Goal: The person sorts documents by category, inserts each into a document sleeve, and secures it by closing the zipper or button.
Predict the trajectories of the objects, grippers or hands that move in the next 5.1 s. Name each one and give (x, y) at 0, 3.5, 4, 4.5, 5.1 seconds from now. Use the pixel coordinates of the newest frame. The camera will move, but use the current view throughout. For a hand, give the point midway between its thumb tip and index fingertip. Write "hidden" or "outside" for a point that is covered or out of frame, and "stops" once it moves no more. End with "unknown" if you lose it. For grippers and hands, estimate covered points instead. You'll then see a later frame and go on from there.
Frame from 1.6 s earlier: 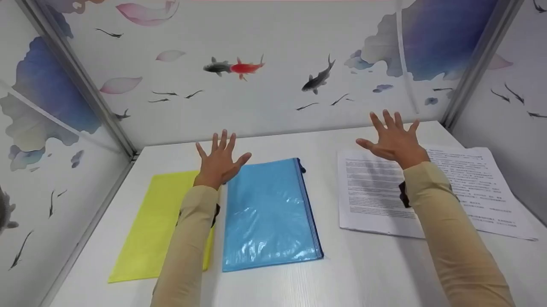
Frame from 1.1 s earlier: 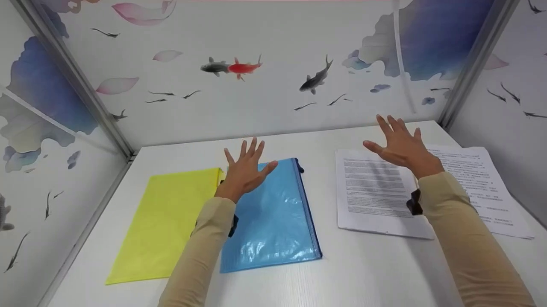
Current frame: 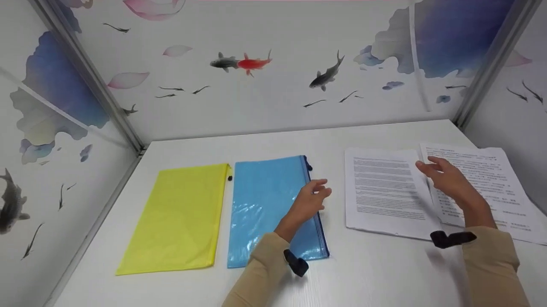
blue zipper document sleeve: (273, 210) (273, 210) (270, 210) (264, 207) (262, 201)
paper stack with English text: (386, 190) hidden hidden (366, 172) (351, 181)
left hand: (333, 186) (314, 193) (311, 198) (304, 186) (301, 178)

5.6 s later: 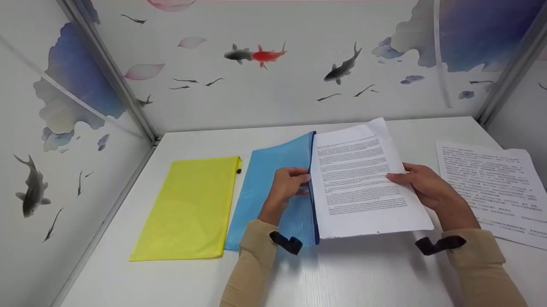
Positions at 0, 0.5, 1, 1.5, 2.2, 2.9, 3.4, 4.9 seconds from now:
blue zipper document sleeve: (270, 195) (270, 195) (270, 195) (272, 195) (276, 196) (277, 196) (277, 196) (283, 197)
paper stack with English text: (361, 179) (357, 179) (355, 180) (358, 178) (341, 183) (333, 186) (327, 188) (292, 193)
right hand: (386, 174) (381, 175) (381, 176) (385, 172) (367, 175) (370, 172) (353, 174) (322, 177)

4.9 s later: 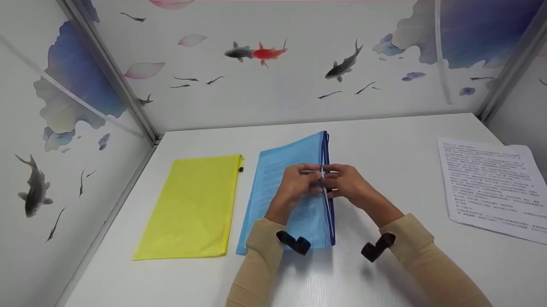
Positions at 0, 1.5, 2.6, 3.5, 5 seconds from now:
left hand: (324, 172) (325, 172) (337, 187) (338, 154) (340, 184)
right hand: (325, 174) (330, 132) (332, 139) (331, 139) (333, 132)

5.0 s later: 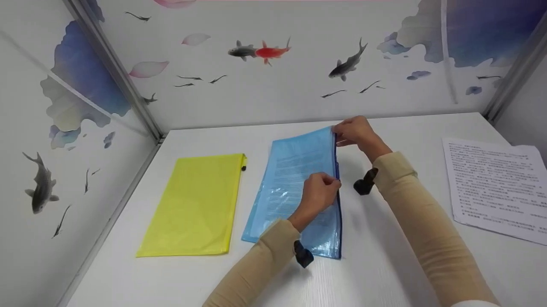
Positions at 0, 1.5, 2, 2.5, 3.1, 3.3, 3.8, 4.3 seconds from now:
blue zipper document sleeve: (297, 191) (302, 184) (303, 185) (306, 186) (309, 189) stops
paper stack with English text: (297, 188) (303, 184) (304, 185) (306, 185) (310, 187) stops
left hand: (343, 184) (342, 251) (343, 276) (340, 288) (340, 266) (331, 246) (291, 210) (251, 194)
right hand: (336, 131) (344, 127) (347, 129) (353, 132) (361, 133) (369, 134) (404, 135) (451, 150)

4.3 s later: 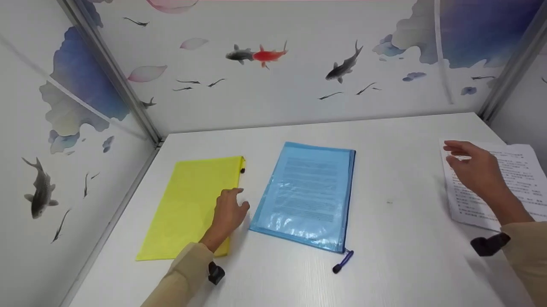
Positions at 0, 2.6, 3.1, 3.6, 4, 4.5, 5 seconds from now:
yellow zipper document sleeve: (194, 206) (190, 203) (194, 199) (194, 200) (196, 198) (198, 197) (233, 178)
paper stack with Chinese text: (504, 186) hidden hidden (450, 160) (418, 154) (382, 154) (382, 153)
left hand: (250, 196) (228, 181) (227, 178) (228, 180) (229, 178) (231, 176) (261, 165)

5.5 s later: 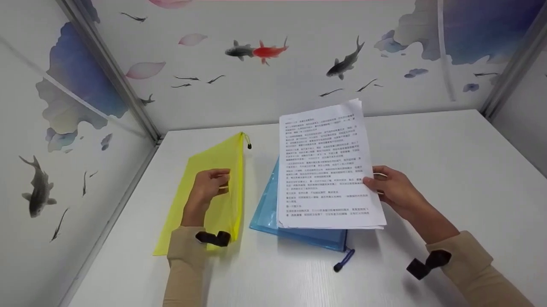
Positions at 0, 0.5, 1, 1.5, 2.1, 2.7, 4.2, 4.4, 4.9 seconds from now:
yellow zipper document sleeve: (203, 195) (224, 176) (226, 176) (229, 177) (230, 177) (233, 177) stops
paper stack with Chinese text: (327, 168) (325, 169) (311, 176) (305, 173) (305, 168) (301, 170) (297, 167) stops
left hand: (234, 175) (255, 159) (260, 159) (263, 160) (265, 160) (268, 161) (272, 160) stops
right hand: (366, 174) (365, 175) (352, 179) (346, 174) (345, 169) (338, 167) (335, 157) stops

